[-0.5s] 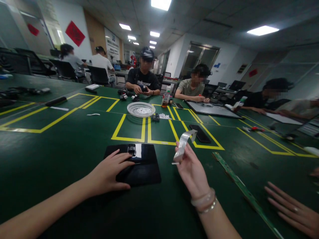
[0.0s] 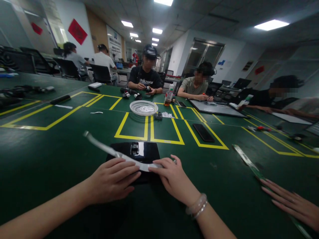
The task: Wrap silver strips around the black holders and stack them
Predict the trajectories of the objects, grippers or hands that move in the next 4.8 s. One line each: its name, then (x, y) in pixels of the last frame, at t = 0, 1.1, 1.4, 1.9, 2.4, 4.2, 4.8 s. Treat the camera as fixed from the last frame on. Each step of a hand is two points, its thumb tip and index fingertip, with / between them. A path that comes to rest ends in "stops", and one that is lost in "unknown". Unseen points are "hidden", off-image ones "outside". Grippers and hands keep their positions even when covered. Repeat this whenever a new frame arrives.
glossy black holder plate: (132, 161) (124, 152) (84, 129) (53, 132) (16, 137) hidden (134, 163)
silver flexible strip: (121, 157) (112, 161) (76, 140) (54, 143) (30, 147) (188, 143) (189, 142)
left hand: (132, 184)/(140, 175) (124, 168)/(129, 147) (94, 136)/(90, 126) unknown
right hand: (162, 171)/(148, 167) (164, 163)/(156, 155) unknown

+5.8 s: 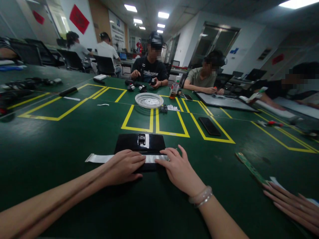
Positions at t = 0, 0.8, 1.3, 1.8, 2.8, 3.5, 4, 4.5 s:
glossy black holder plate: (140, 152) (137, 147) (57, 124) (52, 125) (36, 130) (36, 128) (132, 137) (143, 153)
silver flexible strip: (127, 159) (126, 156) (61, 127) (83, 133) (137, 149) (197, 134) (198, 135) (182, 123)
left hand: (140, 174)/(146, 162) (138, 162)/(141, 143) (78, 125)/(68, 119) unknown
right hand: (167, 164)/(154, 159) (170, 159)/(158, 151) (168, 159)/(161, 155) (167, 160)/(163, 158) (162, 162)/(159, 151) (197, 142)/(198, 142) (197, 140)/(199, 136) (182, 143)/(180, 134)

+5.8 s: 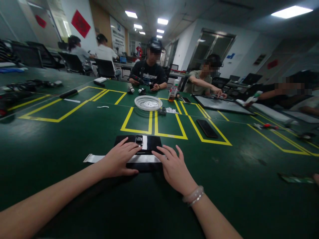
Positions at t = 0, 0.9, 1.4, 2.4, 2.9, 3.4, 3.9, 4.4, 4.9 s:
glossy black holder plate: (139, 153) (70, 138) (36, 131) (36, 131) (54, 128) (65, 125) (142, 157) (34, 132) (34, 132)
silver flexible strip: (126, 159) (75, 145) (51, 139) (131, 156) (189, 134) (188, 134) (187, 131) (123, 144) (128, 161)
right hand: (165, 162)/(152, 153) (187, 146)/(190, 140) (187, 145)/(189, 141) (156, 169)/(152, 162) (192, 138)/(191, 140) (191, 142)/(189, 141) (187, 140)/(188, 134) (166, 163)/(153, 160) (161, 168)/(151, 164)

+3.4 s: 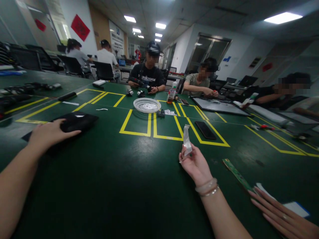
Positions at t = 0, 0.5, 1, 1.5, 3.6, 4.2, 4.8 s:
glossy black holder plate: (64, 128) (141, 159) (32, 136) stops
silver flexible strip: (186, 136) (185, 133) (122, 147) (127, 164) hidden (126, 160) (140, 137)
left hand: (80, 133)/(71, 131) (136, 178)/(143, 154) (133, 171)/(143, 166) (134, 174)/(141, 168) unknown
right hand: (189, 144)/(188, 143) (186, 142)/(187, 136) (165, 165)/(152, 163) (160, 170)/(150, 166) (185, 144)/(183, 139) (153, 175)/(151, 165) (172, 150)/(171, 142)

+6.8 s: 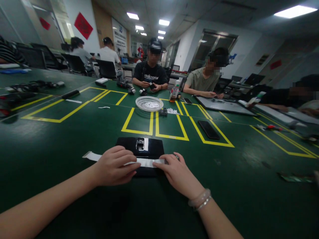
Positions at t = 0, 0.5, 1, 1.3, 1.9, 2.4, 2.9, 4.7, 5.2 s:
glossy black holder plate: (139, 157) (139, 157) (139, 157) (108, 128) (33, 129) (33, 132) (33, 132) (48, 126) (138, 153)
silver flexible strip: (125, 161) (124, 161) (125, 162) (97, 136) (39, 132) (46, 135) (127, 140) (203, 143) (202, 137)
left hand: (134, 169)/(141, 166) (137, 174)/(143, 165) (135, 175)/(142, 152) (115, 139)/(111, 123) (60, 128)/(29, 128) (60, 127)/(40, 139) (116, 141)/(120, 133) (68, 129)/(60, 131) (131, 170)/(139, 144)
right hand: (166, 167)/(152, 163) (152, 174)/(147, 164) (161, 164)/(155, 152) (165, 160)/(160, 152) (170, 156)/(167, 152) (170, 156)/(166, 151) (158, 169)/(155, 152) (202, 142)/(200, 142) (198, 141)/(201, 136)

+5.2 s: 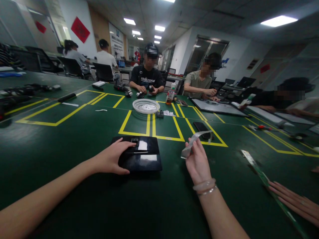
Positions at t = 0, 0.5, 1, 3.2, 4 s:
glossy black holder plate: (135, 154) (138, 157) (30, 137) stops
silver flexible strip: (195, 137) (166, 109) (124, 163) hidden (127, 161)
left hand: (129, 171)/(136, 145) (133, 176)/(142, 159) (131, 173)/(137, 166) unknown
right hand: (192, 141)/(195, 136) (169, 151)/(163, 144) (161, 167)/(148, 162) (166, 156)/(162, 151) (153, 173)/(151, 168)

